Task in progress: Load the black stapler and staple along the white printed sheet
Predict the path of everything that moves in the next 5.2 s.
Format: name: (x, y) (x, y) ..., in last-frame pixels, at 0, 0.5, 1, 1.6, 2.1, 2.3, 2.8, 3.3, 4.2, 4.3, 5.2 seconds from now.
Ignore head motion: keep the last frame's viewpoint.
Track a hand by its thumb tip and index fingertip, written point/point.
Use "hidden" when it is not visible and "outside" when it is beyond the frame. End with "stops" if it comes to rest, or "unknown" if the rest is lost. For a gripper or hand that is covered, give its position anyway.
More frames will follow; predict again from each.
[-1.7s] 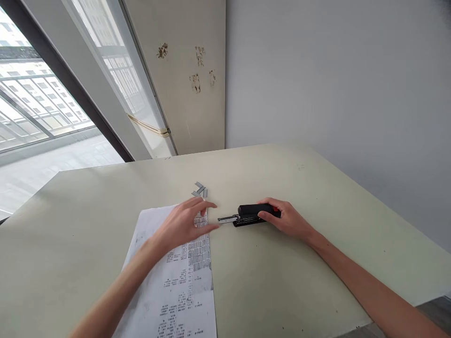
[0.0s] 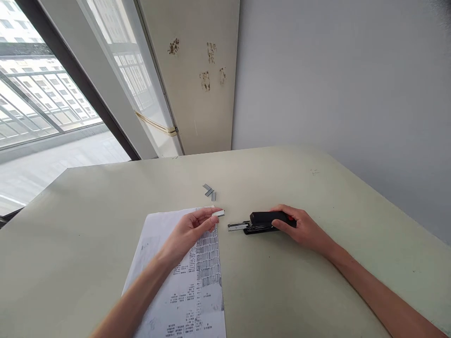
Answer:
black stapler with orange button: (270, 223) (272, 221) (272, 221) (273, 224) (273, 225) (273, 226) (273, 228) (268, 234) (269, 236) (270, 235) (271, 248)
white printed paper sheets: (180, 274) (180, 274) (180, 274) (180, 274) (180, 274) (180, 274) (180, 274) (180, 291) (203, 290) (210, 285) (215, 282)
silver staple strip: (219, 214) (235, 223) (238, 226) (240, 233) hidden hidden hidden hidden hidden hidden hidden
left hand: (217, 217)/(221, 213) (234, 224)/(234, 222) (236, 226)/(235, 225) (236, 238)/(235, 235) (258, 238)/(251, 223) (259, 235)/(249, 222) (206, 251)/(206, 243) outside/(176, 329) outside outside/(223, 337) outside/(233, 333)
right hand: (270, 218)/(267, 219) (272, 218)/(268, 217) (273, 218)/(269, 218) (273, 219)/(269, 218) (272, 225)/(270, 221) (273, 224)/(271, 221) (273, 225)/(270, 223) (273, 231)/(269, 228) (274, 229)/(271, 230) (274, 229)/(270, 229) (271, 245)/(266, 244)

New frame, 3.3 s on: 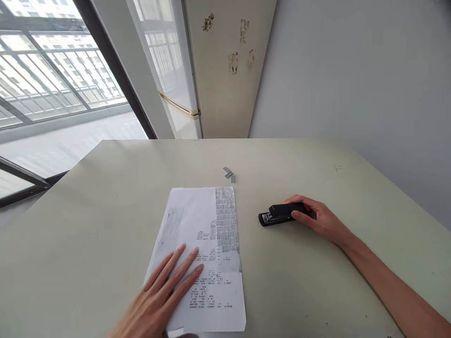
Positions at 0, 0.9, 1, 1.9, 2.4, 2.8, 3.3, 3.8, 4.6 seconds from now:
black stapler with orange button: (284, 213) (285, 214) (286, 213) (286, 225) (290, 231) (276, 235) (267, 238) (265, 239) (263, 238)
white printed paper sheets: (199, 249) (220, 250) (225, 247) (229, 246) (232, 246) (236, 246) stops
left hand: outside/(201, 271) (196, 319)/(234, 284) (200, 317)/(241, 282) (213, 308)/(248, 281) (249, 300)/(259, 260) (256, 289)/(267, 253) (258, 288)/(267, 253) stops
right hand: (290, 210)/(285, 209) (292, 207)/(286, 210) (292, 207)/(286, 209) (287, 221)/(281, 222) (292, 227)/(284, 227) (261, 206)/(253, 205) (251, 214)/(247, 206) stops

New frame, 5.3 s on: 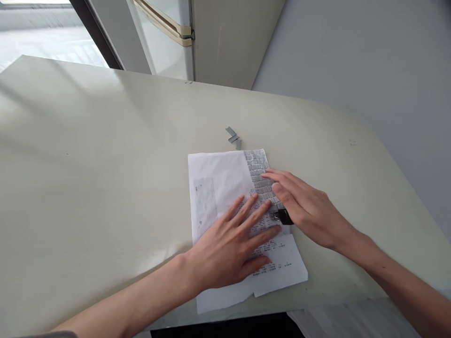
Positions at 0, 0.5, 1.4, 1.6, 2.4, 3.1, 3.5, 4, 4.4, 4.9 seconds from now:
black stapler with orange button: (286, 217) (293, 216) (285, 218) (284, 220) (286, 226) (328, 208) (282, 217) (301, 208) stops
left hand: (269, 263)/(281, 229) (270, 262)/(282, 230) (269, 260)/(280, 229) (268, 260)/(281, 230) (269, 259)/(277, 227) (268, 256)/(276, 222) (267, 257)/(281, 228) (254, 277)/(271, 242) (205, 263)/(216, 218) (203, 250)/(219, 213)
right hand: (276, 187)/(260, 177) (280, 186)/(264, 176) (274, 187)/(261, 178) (273, 188)/(260, 179) (271, 190)/(258, 179) (261, 196)/(250, 172) (274, 187)/(261, 166) (340, 258)/(326, 240) (333, 273)/(317, 257) (360, 220)/(349, 207)

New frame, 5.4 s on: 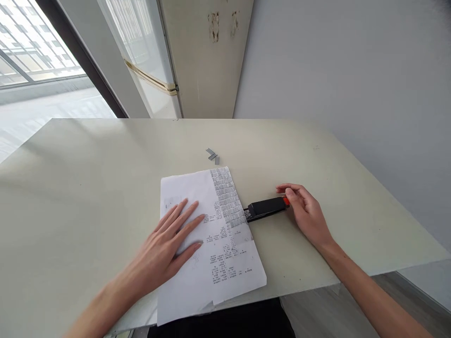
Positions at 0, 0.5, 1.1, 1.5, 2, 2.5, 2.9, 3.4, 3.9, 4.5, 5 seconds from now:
black stapler with orange button: (267, 208) (265, 209) (264, 215) (272, 207) (272, 207) (272, 207) (272, 207) (272, 207) (272, 207) (259, 205) (229, 192)
white printed paper sheets: (205, 235) (205, 235) (205, 235) (194, 260) (195, 284) (237, 259) (332, 200) (332, 206) (320, 202) stops
left hand: (199, 246)/(207, 214) (193, 250)/(204, 222) (166, 325)/(188, 285) outside/(183, 305) outside (142, 329)/(165, 279) (201, 228)/(211, 214) (213, 182)/(216, 180) (211, 186)/(214, 185) (201, 192)/(206, 193) (203, 196)/(208, 194)
right hand: (287, 189)/(278, 189) (271, 212)/(268, 200) (274, 222)/(272, 201) (286, 267)/(272, 272) (214, 253)/(209, 257) (265, 234)/(247, 225) (357, 185)/(339, 180) (342, 186)/(333, 188) (310, 191)/(311, 176) (269, 213)/(260, 201) (232, 197)/(227, 189)

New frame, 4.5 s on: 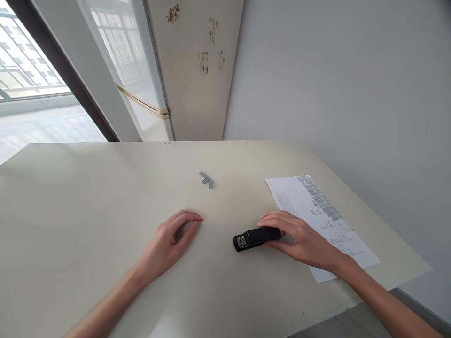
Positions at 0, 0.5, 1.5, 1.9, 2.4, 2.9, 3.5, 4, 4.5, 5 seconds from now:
black stapler with orange button: (259, 238) (228, 225) (228, 224) (229, 223) (231, 226) (203, 254) (231, 235) (227, 228) (197, 197) (177, 193)
silver staple strip: hidden hidden hidden (197, 231) (195, 227) hidden hidden hidden hidden (167, 234)
left hand: (198, 224)/(203, 223) (200, 228)/(205, 225) (203, 238)/(202, 216) (204, 235)/(205, 221) (201, 232)/(203, 224) (171, 216)/(189, 210) (186, 228)/(187, 204) (204, 243)/(207, 213) (169, 218)/(175, 215) (161, 214)/(176, 209)
right hand: (268, 244)/(258, 230) (230, 228)/(224, 218) (247, 204)/(237, 207) (245, 207)/(236, 209) (236, 231)/(234, 224) (211, 254)/(205, 264) (239, 242)/(232, 244) (235, 237)/(226, 237) (191, 204)/(200, 199) (183, 202)/(181, 191)

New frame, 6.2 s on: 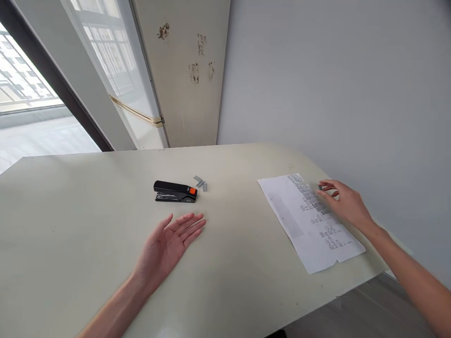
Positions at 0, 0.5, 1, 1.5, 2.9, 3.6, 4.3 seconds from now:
black stapler with orange button: (175, 192) (175, 192) (175, 192) (175, 192) (244, 206) (247, 211) (244, 211)
white printed paper sheets: (306, 219) (306, 219) (298, 227) (206, 290) (160, 277) (169, 261) (169, 261)
silver staple strip: (205, 188) (205, 188) (205, 188) (205, 188) (205, 188) (205, 188) (212, 209)
left hand: (176, 214)/(192, 214) (180, 215)/(192, 216) (185, 220)/(196, 224) (218, 281)/(224, 248) (173, 261)/(186, 241) (213, 189)/(205, 190) (215, 208)/(207, 210)
right hand: (318, 190)/(319, 184) (318, 195)/(319, 186) (290, 216)/(283, 200) (220, 259)/(212, 234) (249, 212)/(246, 201) (250, 215)/(244, 206) (259, 196)/(248, 200)

